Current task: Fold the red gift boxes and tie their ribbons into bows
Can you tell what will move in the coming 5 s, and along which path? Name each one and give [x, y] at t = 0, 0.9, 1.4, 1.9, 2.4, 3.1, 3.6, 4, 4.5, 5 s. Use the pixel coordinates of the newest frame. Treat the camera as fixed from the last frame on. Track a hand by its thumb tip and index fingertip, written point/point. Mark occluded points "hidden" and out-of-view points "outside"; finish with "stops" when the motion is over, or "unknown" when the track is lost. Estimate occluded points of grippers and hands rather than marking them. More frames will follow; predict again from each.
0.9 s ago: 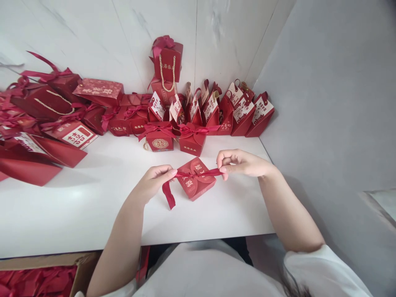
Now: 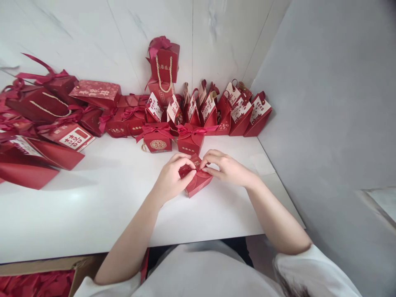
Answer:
small red gift box: [197, 179] [196, 178] [195, 176] [193, 180] [195, 178] [194, 176] [190, 175] [186, 174] stops
red satin ribbon: [197, 170] [196, 169] [194, 171] [193, 178] [195, 175] [193, 165] [190, 165] [188, 165] [189, 168] [191, 170]
left hand: [192, 170]/[195, 169] [194, 172]/[195, 172] [181, 170]/[184, 165] [171, 186]/[172, 190] [182, 177]/[179, 184] [188, 159]/[192, 160] [185, 161]/[185, 165] [182, 162]/[183, 166] [184, 167]/[185, 164] [184, 167]/[186, 165]
right hand: [206, 169]/[202, 171] [201, 170]/[196, 169] [208, 174]/[199, 167] [213, 177]/[203, 169] [214, 175]/[204, 167] [203, 163]/[201, 154] [200, 156]/[199, 154] [195, 159]/[195, 157] [201, 159]/[199, 163] [199, 177]/[208, 182]

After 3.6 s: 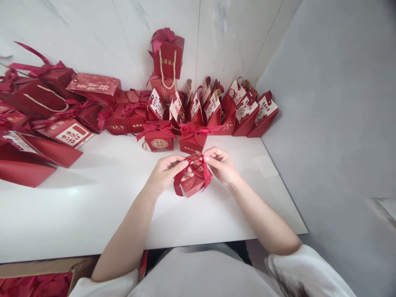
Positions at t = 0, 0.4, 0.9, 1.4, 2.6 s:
right hand: [205, 158]/[204, 155] [200, 160]/[199, 158] [205, 161]/[203, 165] [203, 179]/[212, 185] [191, 165]/[193, 163]

